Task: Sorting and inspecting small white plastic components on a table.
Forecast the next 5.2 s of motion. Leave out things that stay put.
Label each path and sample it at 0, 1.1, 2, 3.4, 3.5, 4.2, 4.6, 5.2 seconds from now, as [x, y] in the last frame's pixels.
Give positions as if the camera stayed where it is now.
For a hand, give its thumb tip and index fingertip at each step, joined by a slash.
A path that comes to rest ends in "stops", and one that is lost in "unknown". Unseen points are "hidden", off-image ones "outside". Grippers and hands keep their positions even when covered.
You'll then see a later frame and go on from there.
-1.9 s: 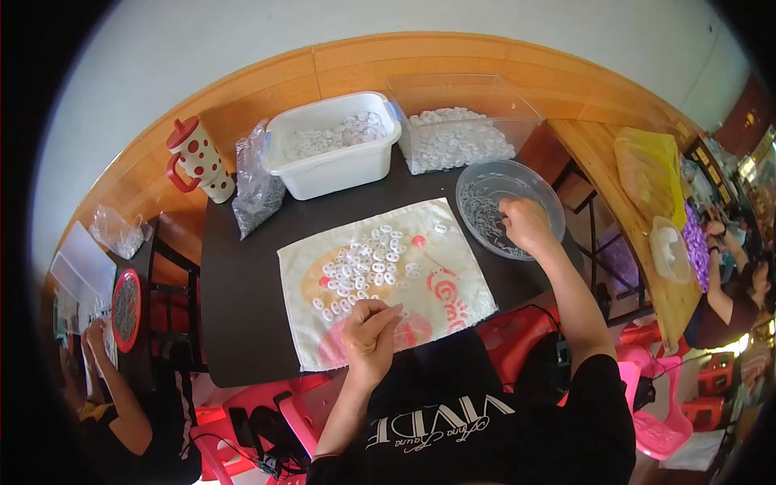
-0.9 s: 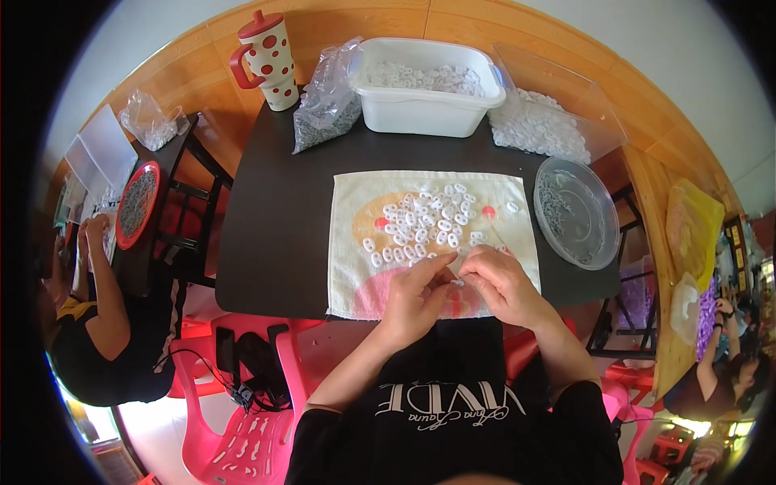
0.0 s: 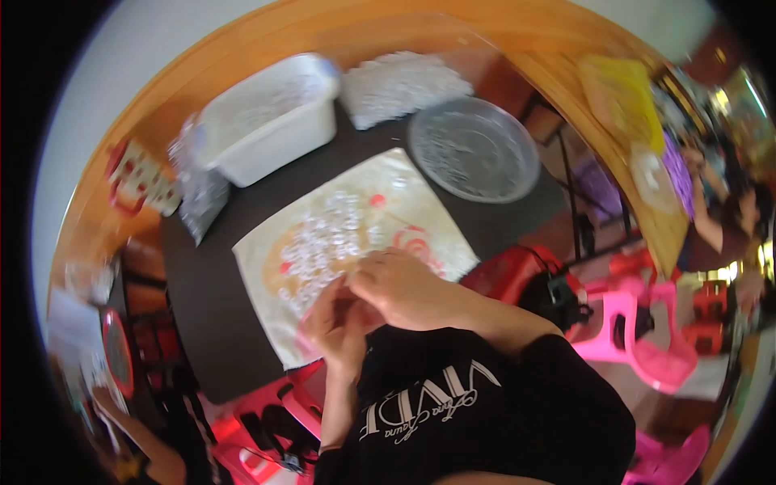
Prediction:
left hand: [355, 302]/[338, 272] [327, 298]/[300, 270] [302, 289]/[286, 264] [360, 294]/[345, 272] [363, 294]/[348, 272] [368, 298]/[355, 267] stops
right hand: [367, 302]/[365, 289] [339, 301]/[342, 288] [336, 294]/[337, 285] [395, 286]/[377, 280] [395, 287]/[378, 281] [377, 277]/[367, 273] stops

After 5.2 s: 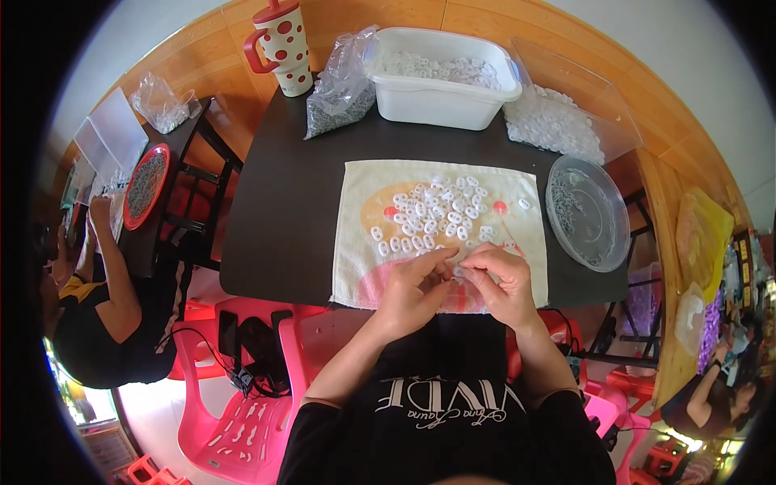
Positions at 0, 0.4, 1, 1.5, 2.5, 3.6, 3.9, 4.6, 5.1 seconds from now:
white oval plastic component: [457, 273] [455, 275] hidden hidden [564, 146] hidden hidden hidden hidden
white oval plastic component: hidden hidden hidden hidden hidden hidden hidden [454, 255] [481, 270]
left hand: [444, 285]/[455, 250] [444, 278]/[459, 254] [444, 283]/[455, 271] [436, 292]/[450, 282] [445, 289]/[454, 275] [449, 290]/[461, 278] [443, 259]/[449, 243] [443, 261]/[453, 241] [448, 269]/[457, 255]
right hand: [470, 268]/[464, 265] [470, 277]/[461, 271] [475, 283]/[466, 279] [459, 305]/[460, 297] [573, 160]/[574, 159] [483, 240]/[476, 233] [472, 240]/[471, 234] [478, 278]/[471, 270] [486, 273]/[484, 263]

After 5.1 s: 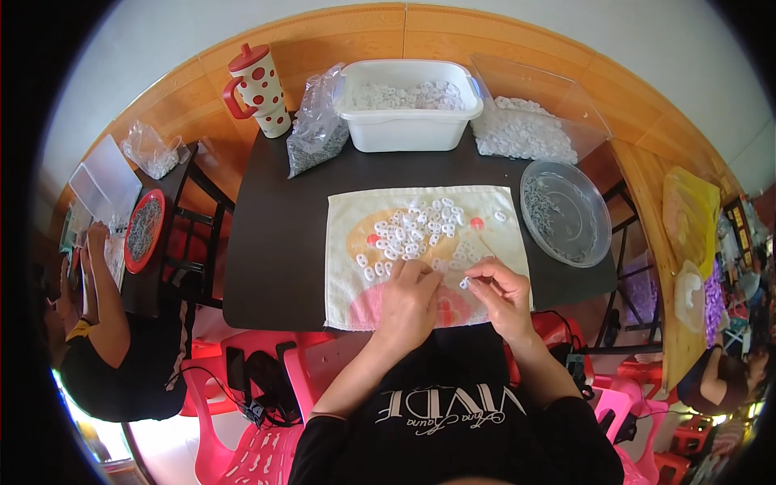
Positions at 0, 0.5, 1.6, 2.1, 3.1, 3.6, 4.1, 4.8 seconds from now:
white oval plastic component: [464, 283] [453, 288] [451, 287] [452, 288] [454, 288] [454, 289] [454, 289] [435, 274]
left hand: [433, 285]/[440, 271] [443, 291]/[447, 285] [443, 292]/[450, 283] [445, 292]/[448, 269] [448, 294]/[450, 269] [445, 295]/[449, 271] [446, 294]/[449, 271] [431, 283]/[429, 259]
right hand: [469, 285]/[466, 275] [487, 281]/[486, 278] [562, 221]/[557, 215] [466, 283]/[463, 282] [469, 279]/[463, 269] [462, 280]/[452, 273] [462, 280]/[456, 274] [465, 274]/[459, 267]

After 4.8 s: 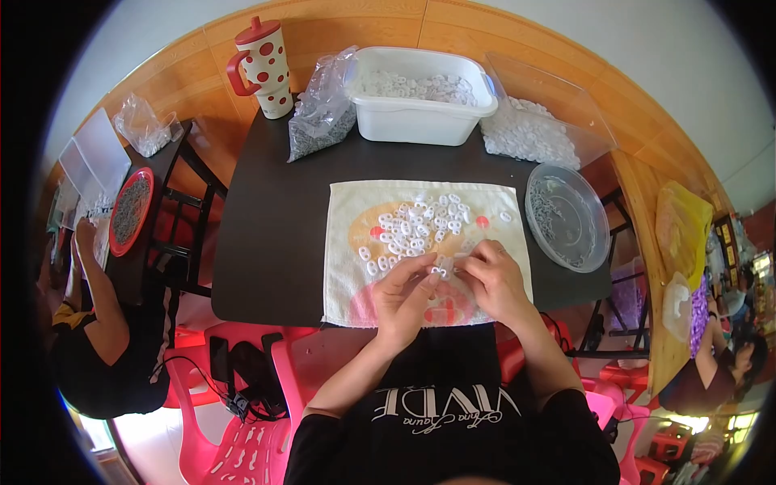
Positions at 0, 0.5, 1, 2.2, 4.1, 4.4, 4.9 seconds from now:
white oval plastic component: [439, 272] [444, 275] [449, 281] [452, 280] hidden hidden [489, 248]
white oval plastic cap: hidden hidden [473, 267] [454, 277] hidden hidden hidden
left hand: [434, 280]/[433, 256] [438, 280]/[439, 262] [444, 287]/[445, 266] [446, 288]/[447, 264] [430, 299]/[436, 293] [428, 303]/[435, 297] [433, 295]/[442, 284]
right hand: [467, 273]/[462, 265] [477, 284]/[467, 277] [477, 267]/[470, 258] [462, 283]/[453, 273] [456, 298]/[449, 292] [453, 305]/[450, 297] [502, 246]/[501, 242]

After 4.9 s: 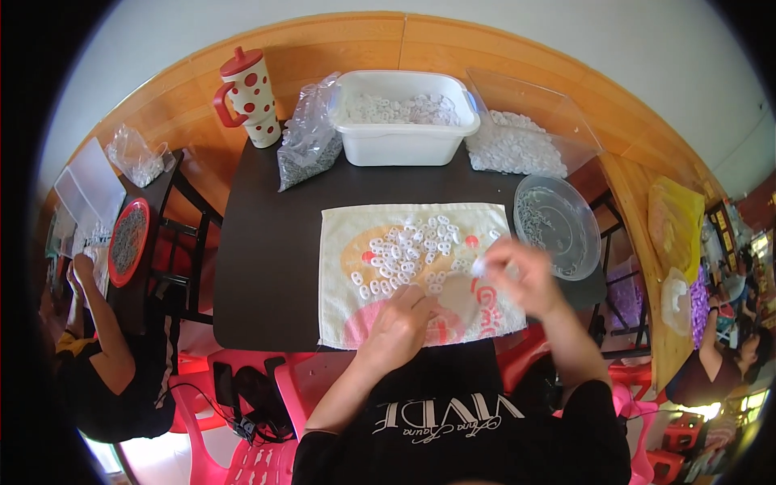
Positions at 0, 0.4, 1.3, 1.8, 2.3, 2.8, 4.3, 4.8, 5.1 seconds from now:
left hand: [428, 315]/[435, 304] [415, 323]/[422, 308] [404, 304]/[405, 285] [441, 303]/[443, 286] [434, 303]/[437, 286] [433, 305]/[437, 292] [430, 309]/[435, 299] stops
right hand: [492, 264]/[491, 260] [490, 221]/[484, 213] [442, 251]/[441, 247] [462, 286]/[459, 282] [461, 261]/[454, 255] [474, 277]/[471, 273] [557, 230]/[549, 223] [554, 235]/[552, 231] [554, 233]/[552, 233]

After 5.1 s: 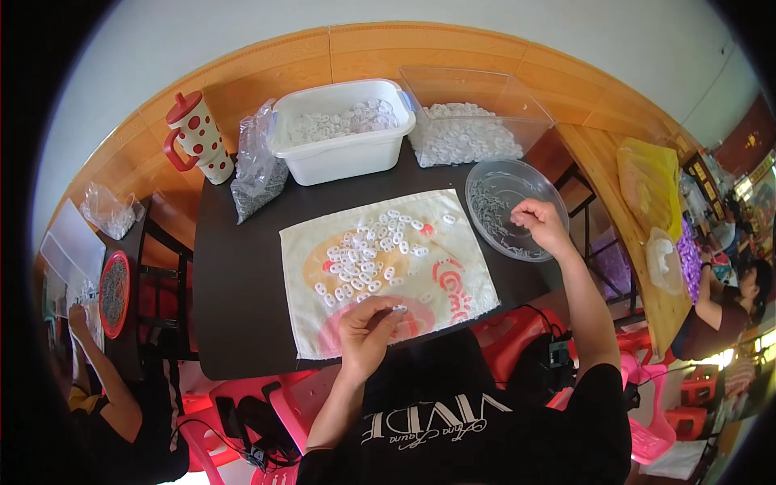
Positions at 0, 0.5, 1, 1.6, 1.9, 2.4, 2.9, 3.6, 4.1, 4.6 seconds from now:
white oval plastic cap: hidden hidden hidden hidden hidden hidden hidden [438, 267] [413, 293] [411, 294]
right hand: [515, 216]/[513, 216] [511, 221]/[509, 224] [414, 301]/[413, 300] [413, 305]/[413, 303] [412, 310]/[413, 305] [432, 282]/[426, 276] [440, 302]/[432, 297] [443, 284]/[438, 280] [420, 296]/[416, 288] [419, 295]/[413, 289]

